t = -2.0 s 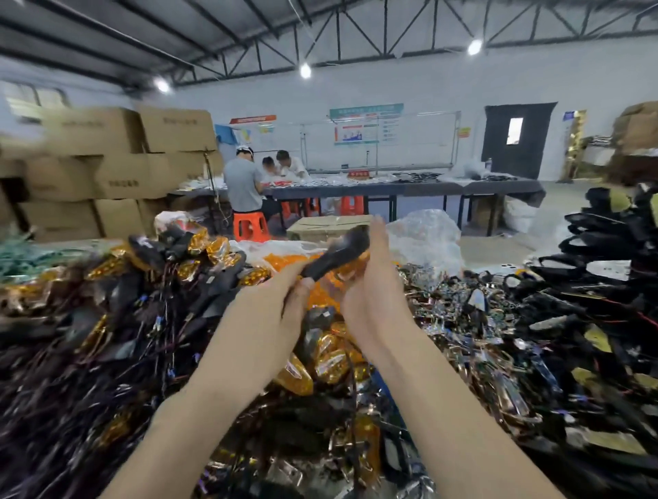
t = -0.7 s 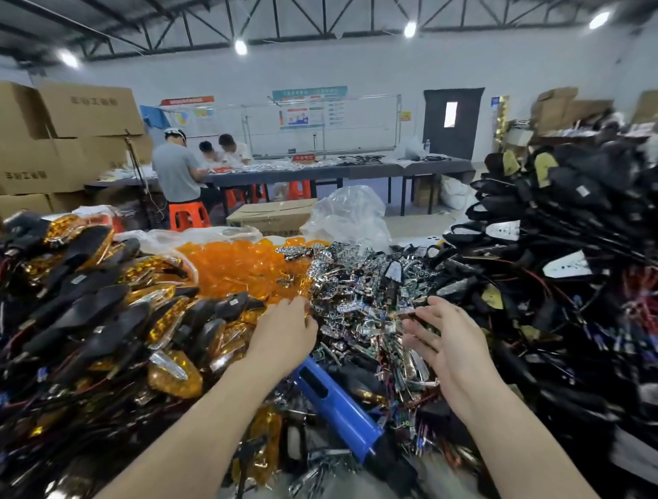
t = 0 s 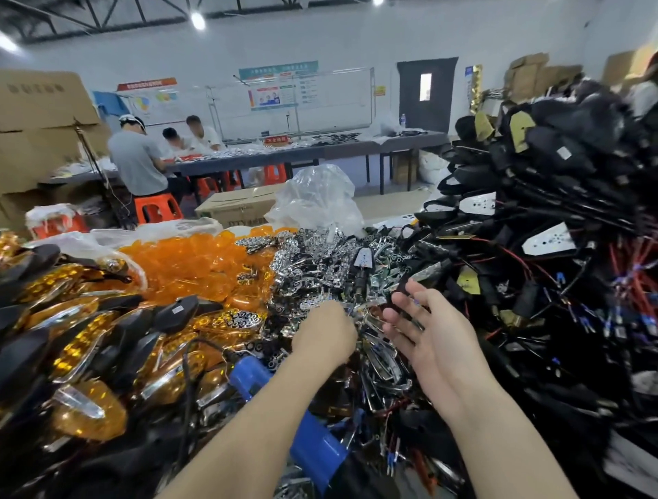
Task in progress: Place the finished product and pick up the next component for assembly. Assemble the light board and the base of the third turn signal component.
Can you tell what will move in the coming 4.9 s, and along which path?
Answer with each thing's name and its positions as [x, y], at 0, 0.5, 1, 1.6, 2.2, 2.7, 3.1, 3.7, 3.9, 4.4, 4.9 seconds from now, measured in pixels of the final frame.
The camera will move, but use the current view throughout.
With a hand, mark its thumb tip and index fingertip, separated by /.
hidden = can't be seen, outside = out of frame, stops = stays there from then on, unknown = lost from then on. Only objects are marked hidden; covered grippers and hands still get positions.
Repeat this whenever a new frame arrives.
black turn signal base with LED board and wire: hidden hidden [416, 377] [419, 409] [408, 415] [405, 417] [455, 402] [447, 403] [421, 414] stops
left hand: [343, 317]/[340, 331] [327, 254]/[329, 264] [293, 445]/[304, 417] [368, 465]/[364, 429] [354, 465]/[354, 425] [355, 471]/[354, 433] [350, 467]/[344, 456] [328, 473]/[328, 439] [347, 480]/[343, 481] [343, 495]/outside [344, 496]/[343, 498]
right hand: [411, 293]/[400, 283] [422, 274]/[397, 286] [420, 360]/[382, 355] [421, 388]/[406, 375] [406, 394]/[371, 399] [418, 386]/[381, 397] [473, 373]/[442, 371] [463, 373]/[425, 361] [431, 380]/[410, 379] [426, 385]/[404, 384] [429, 385]/[404, 386]

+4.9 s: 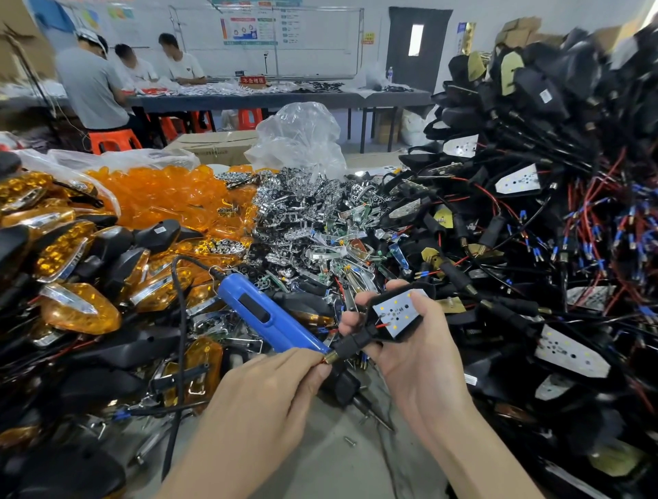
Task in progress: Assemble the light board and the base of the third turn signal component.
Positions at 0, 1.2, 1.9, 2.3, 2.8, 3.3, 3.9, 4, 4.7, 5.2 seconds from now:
chrome multi-hole reflector: hidden hidden hidden hidden hidden hidden [288, 257] [297, 269] [286, 282] [298, 296]
left hand: [326, 368]/[324, 376] [326, 368]/[323, 375] [340, 369]/[331, 381] [322, 327]/[335, 305] [274, 243]/[275, 232] [290, 251]/[288, 241] [270, 270]/[281, 282] [289, 290]/[291, 297] [301, 313]/[296, 320] [329, 321]/[300, 291]

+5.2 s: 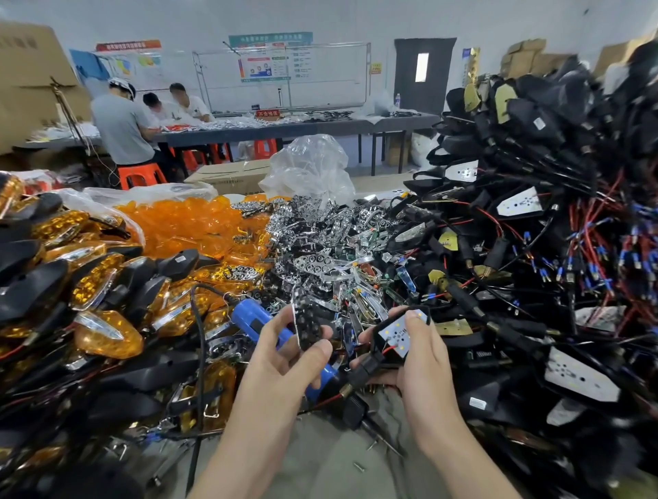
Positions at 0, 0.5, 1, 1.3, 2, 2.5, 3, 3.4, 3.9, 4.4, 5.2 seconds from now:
black turn signal base with LED board and wire: [399, 333] [398, 335] [400, 335] [397, 338] [397, 336] [390, 337] [388, 340] [388, 342] [397, 338] [419, 327] [415, 328]
chrome multi-hole reflector: [306, 322] [295, 333] [351, 362] [361, 361] [367, 352] [374, 341] [381, 340] [382, 341] [396, 335] [422, 321] [418, 324]
left hand: [336, 346]/[309, 317] [319, 346]/[318, 313] [396, 398]/[366, 327] [398, 405]/[377, 328] [395, 385]/[371, 323] [394, 374]/[371, 315] [394, 384]/[381, 310] [394, 376]/[386, 310] [381, 365]/[373, 317] [369, 373]/[368, 340] [342, 375]/[344, 374]
right hand: [408, 315]/[386, 321] [407, 315]/[383, 324] [416, 317]/[391, 316] [411, 319]/[389, 322] [402, 318]/[382, 322] [395, 322]/[368, 325] [406, 319]/[381, 299] [398, 319]/[357, 319] [387, 321]/[379, 317] [418, 300]/[406, 306] [412, 307]/[404, 306]

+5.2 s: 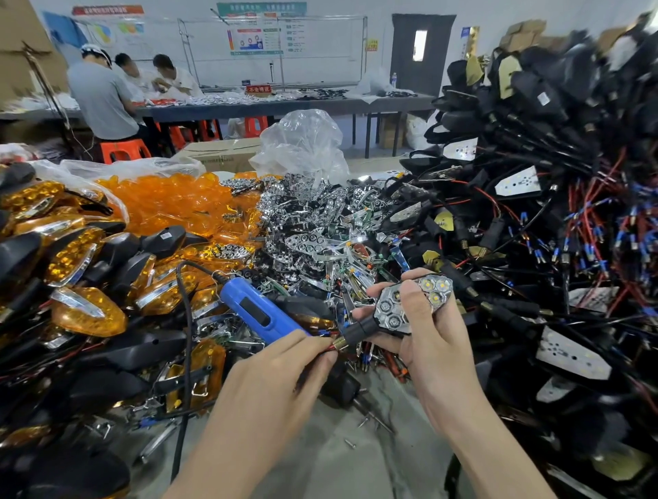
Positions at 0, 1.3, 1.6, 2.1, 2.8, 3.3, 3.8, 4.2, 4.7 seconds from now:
black turn signal base with LED board and wire: [409, 306] [369, 330] [367, 331] [367, 332] [359, 338] [356, 340] hidden hidden hidden
chrome multi-hole reflector: [412, 301] [369, 328] [367, 329] [367, 330] [359, 336] [356, 338] hidden hidden hidden
left hand: [334, 353]/[336, 352] [355, 339]/[364, 340] [350, 335]/[366, 324] [350, 333]/[366, 316] [362, 344]/[371, 336] [366, 345]/[370, 313] unknown
right hand: [407, 285]/[399, 284] [362, 305]/[349, 307] [368, 298]/[345, 311] [364, 294]/[348, 314] [364, 301]/[335, 315] [371, 292]/[338, 315] unknown

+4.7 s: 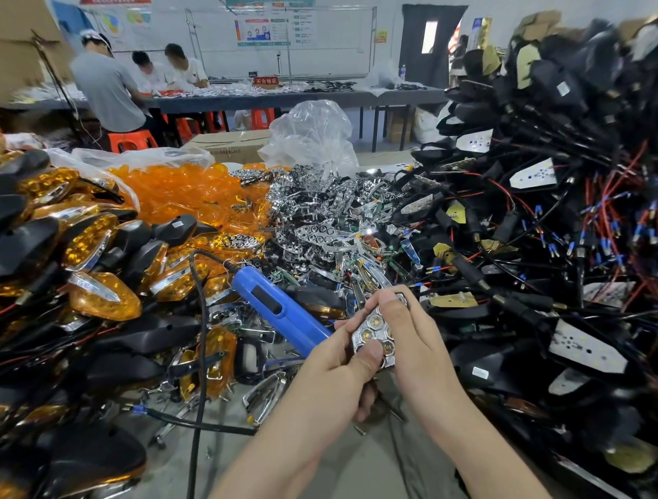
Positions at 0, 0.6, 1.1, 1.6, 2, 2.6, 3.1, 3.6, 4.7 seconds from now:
black turn signal base with LED board and wire: hidden hidden hidden hidden [428, 373] [386, 328] [403, 324] [400, 306] [393, 293]
chrome multi-hole reflector: hidden hidden hidden hidden [426, 370] [385, 326] [401, 322] [400, 303] [393, 290]

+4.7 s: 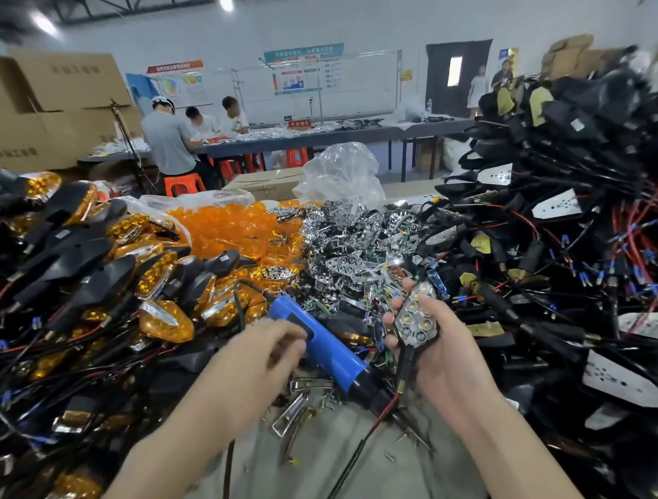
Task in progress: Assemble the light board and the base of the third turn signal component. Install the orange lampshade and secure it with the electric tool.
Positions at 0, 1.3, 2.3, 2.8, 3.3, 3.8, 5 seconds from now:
black turn signal base with LED board and wire: [415, 320] [409, 287] [416, 318] [429, 313] [425, 314] [422, 314] [419, 324]
chrome multi-hole reflector: [415, 317] [410, 285] [416, 316] [429, 311] [424, 312] [419, 313] [411, 324]
orange translucent lampshade: hidden [289, 234] [338, 304] [378, 344] [381, 343] [380, 337] [403, 328]
left hand: [304, 342]/[312, 339] [287, 224]/[282, 229] [372, 314]/[360, 288] [426, 370]/[394, 325] [431, 370]/[396, 322] [431, 360]/[399, 317] [438, 361]/[414, 312]
right hand: [408, 294]/[393, 280] [403, 268]/[393, 259] [414, 293]/[395, 287] [423, 309]/[415, 280] [412, 315]/[408, 282] [407, 320]/[400, 286] [415, 328]/[389, 302]

